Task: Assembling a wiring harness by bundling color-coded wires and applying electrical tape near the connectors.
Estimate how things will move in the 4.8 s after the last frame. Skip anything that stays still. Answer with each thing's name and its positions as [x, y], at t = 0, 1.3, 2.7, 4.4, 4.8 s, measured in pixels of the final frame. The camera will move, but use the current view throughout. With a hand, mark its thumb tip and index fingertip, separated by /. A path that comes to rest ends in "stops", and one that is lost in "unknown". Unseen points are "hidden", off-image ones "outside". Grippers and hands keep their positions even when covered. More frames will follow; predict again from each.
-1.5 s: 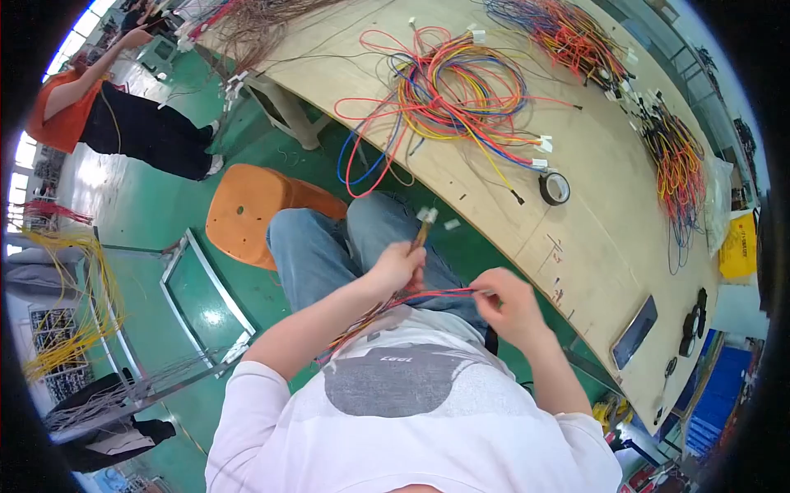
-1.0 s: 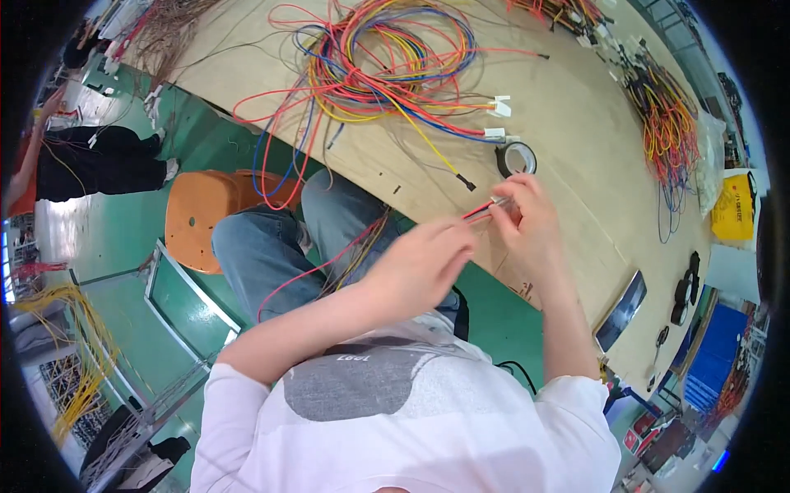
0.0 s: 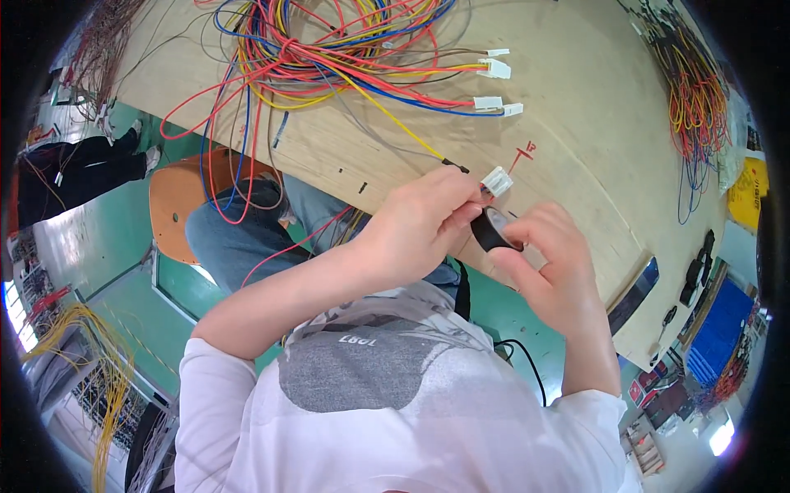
black electrical tape roll: [496, 232] [510, 245] [426, 286] [185, 283] [261, 410]
multicolored wire harness with white connectors: [352, 222] [354, 228] [366, 263] [245, 352] [211, 318]
left hand: [471, 209]/[470, 205] [478, 182]/[468, 181] [356, 217]/[358, 223] [171, 354]/[203, 258] [294, 403]/[225, 381]
right hand: [498, 263]/[511, 241] [502, 205]/[502, 221] [430, 260]/[424, 260] [279, 321]/[273, 299] [258, 320]/[256, 293]

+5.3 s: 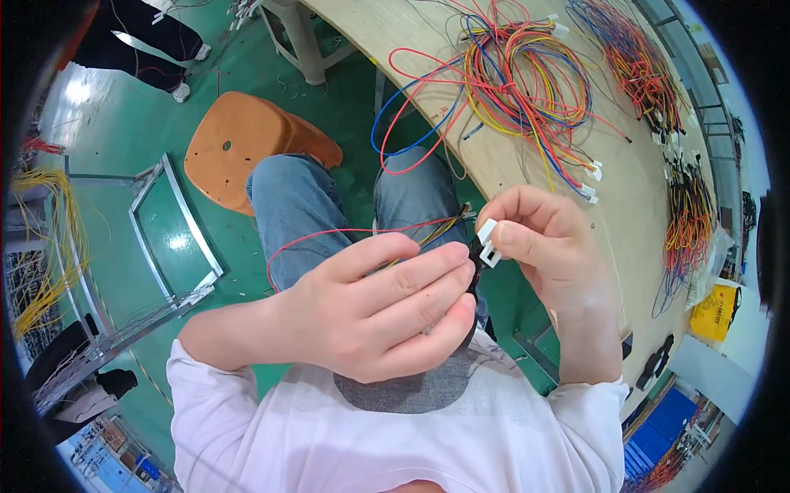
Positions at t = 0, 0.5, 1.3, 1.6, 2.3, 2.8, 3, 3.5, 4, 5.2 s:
black electrical tape roll: [467, 330] [472, 266] [468, 239] [467, 230] [452, 227] [413, 189] [404, 185] [425, 195] [441, 203] [458, 215]
multicolored wire harness with white connectors: [426, 234] [433, 205] [418, 208] [430, 199] [422, 273] [410, 269] [407, 276] [429, 250] [430, 235] [429, 252]
left hand: [446, 308]/[449, 310] [466, 266]/[456, 243] [452, 262]/[468, 238] [450, 247]/[454, 238] [460, 227]/[478, 228] [432, 206]/[452, 188] [425, 221]/[448, 173] [457, 343]/[454, 283] [456, 240]/[433, 188] [468, 261]/[455, 213]
right hand: [499, 228]/[485, 224] [479, 177]/[469, 175] [479, 175]/[469, 171] [478, 185]/[468, 175] [504, 226]/[488, 215] [459, 285]/[475, 257] [466, 277]/[476, 243] [477, 231]/[480, 203] [467, 215]/[471, 194] [480, 226]/[481, 225]

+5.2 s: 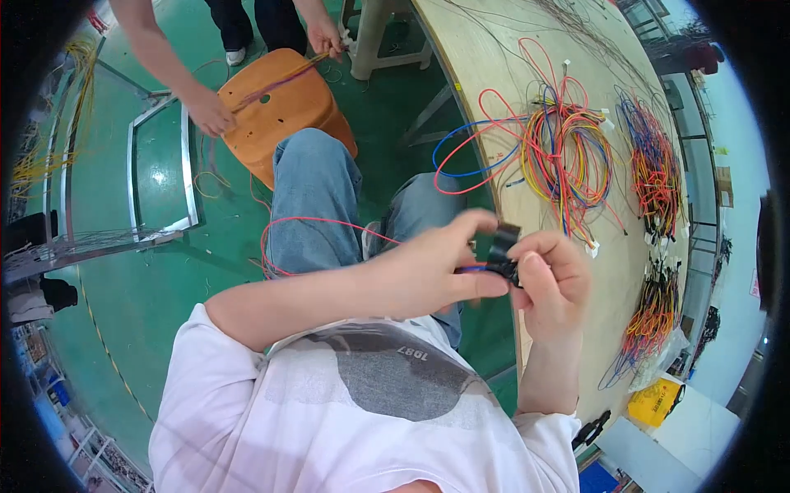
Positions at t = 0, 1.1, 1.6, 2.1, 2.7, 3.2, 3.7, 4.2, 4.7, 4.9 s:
black electrical tape roll: [502, 246] [460, 202] [479, 268] [443, 179] [476, 196] [483, 212] [450, 285] [471, 203] [446, 225] [441, 194]
multicolored wire harness with white connectors: [469, 269] [468, 266] [501, 239] [473, 217] [499, 229] [450, 240] [451, 242] [445, 240] [415, 237] [435, 233]
left hand: [501, 286]/[497, 244] [479, 233]/[489, 212] [490, 249]/[483, 242] [451, 185]/[468, 178] [497, 234]/[487, 193] [479, 262]/[469, 195] [452, 241]/[483, 208] [472, 260]/[473, 194] [443, 279]/[450, 189] [459, 242]/[452, 181]
right hand: [524, 260]/[525, 260] [525, 284]/[532, 270] [493, 247]/[506, 231] [487, 224]/[497, 223] [510, 228]/[520, 229] [542, 228]/[551, 232] [565, 237]/[562, 241] [483, 236]/[493, 229] [515, 222]/[511, 237] [498, 217]/[500, 228]

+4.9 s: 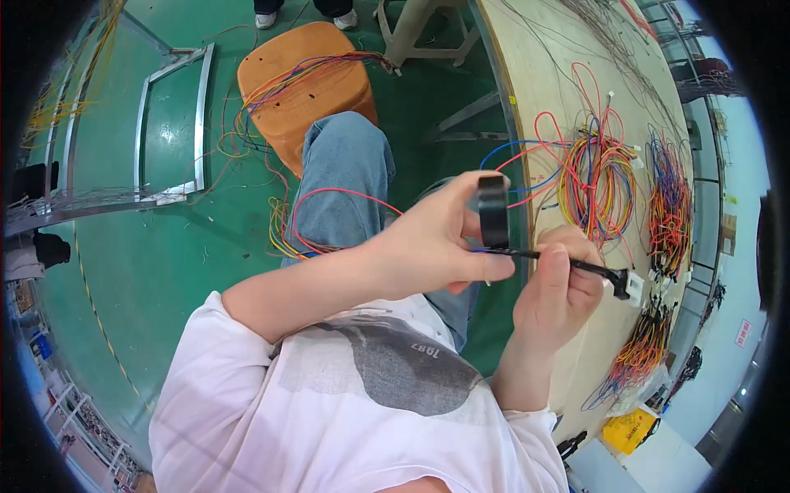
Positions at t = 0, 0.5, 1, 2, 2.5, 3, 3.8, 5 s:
black electrical tape roll: [494, 211] [501, 242] [444, 293] [479, 220] [481, 230] [484, 266] hidden [477, 285]
multicolored wire harness with white connectors: [484, 250] [471, 249] [493, 249] [486, 245] [493, 245] [485, 243] [436, 261] [431, 259]
left hand: [506, 263]/[504, 199] [499, 284]/[500, 199] [455, 272]/[492, 224] [488, 250]/[488, 199] [469, 262]/[467, 209] [456, 252]/[469, 243] [400, 264]/[401, 259] [444, 268]/[444, 252]
right hand: [550, 248]/[548, 258] [566, 241]/[560, 253] [574, 248]/[563, 256] [578, 250]/[566, 261] [578, 248]/[574, 262] [591, 235]/[585, 244] [408, 287]/[412, 278] [470, 285]/[487, 274]

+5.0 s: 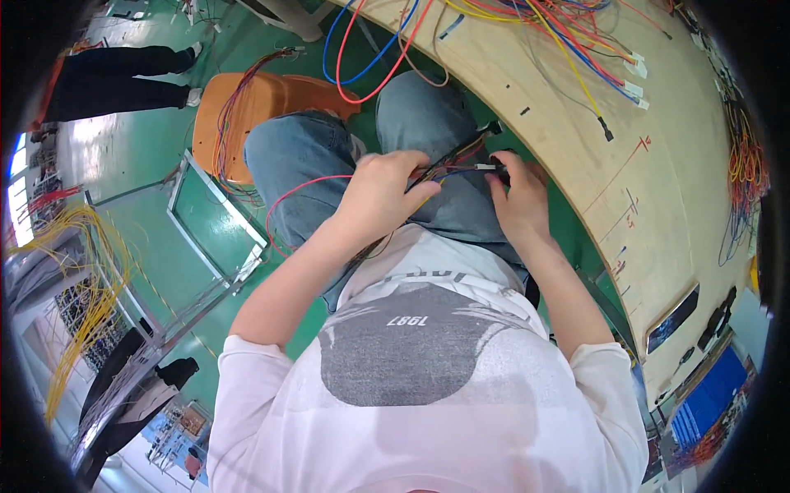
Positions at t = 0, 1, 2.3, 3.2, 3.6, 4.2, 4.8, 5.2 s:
black electrical tape roll: [500, 173] [456, 172] [526, 191] [276, 218] [265, 231] [283, 221] stops
multicolored wire harness with white connectors: [420, 182] [409, 186] [389, 193] [265, 271] [264, 273] [268, 269] [269, 268] [286, 261]
left hand: [431, 184]/[425, 167] [423, 162]/[419, 159] [387, 146]/[397, 150] [189, 256]/[236, 218] [212, 266]/[248, 220] [235, 276]/[241, 222] [253, 285]/[249, 237] [275, 255]/[267, 248]
right hand: [492, 177]/[502, 154] [443, 173]/[452, 162] [507, 211]/[516, 194] [288, 245]/[277, 235] [277, 255]/[264, 251] [296, 237]/[277, 240] [297, 243]/[275, 234] [289, 233]/[274, 223]

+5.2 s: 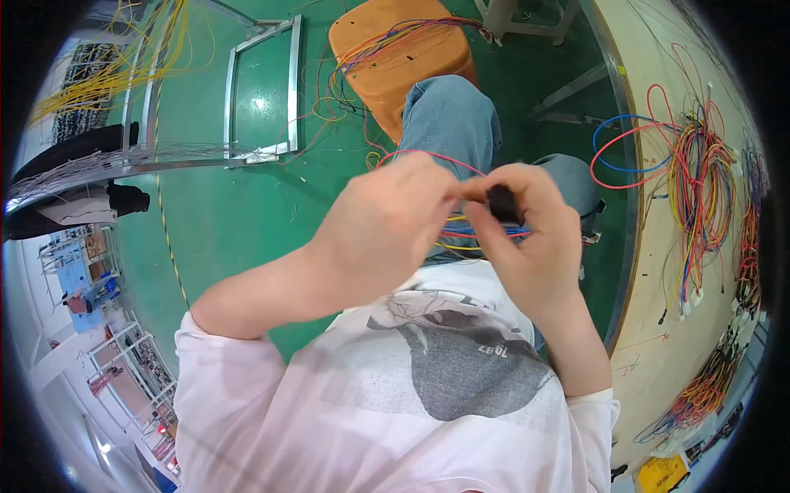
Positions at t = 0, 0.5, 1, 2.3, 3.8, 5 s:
black electrical tape roll: [504, 205] [467, 236] [461, 235] [443, 162] [584, 298] [655, 349]
multicolored wire harness with white connectors: [457, 227] [446, 230] [449, 232] [458, 222] [503, 226] [519, 233]
left hand: [441, 208]/[447, 197] [451, 202]/[451, 200] [462, 207]/[454, 209] [433, 218]/[432, 207] [356, 168]/[350, 175] [545, 258]/[551, 232]
right hand: [486, 210]/[492, 192] [483, 203]/[464, 194] [475, 200]/[467, 178] [466, 155]/[472, 128] [613, 313]/[606, 314] [598, 227]/[591, 219]

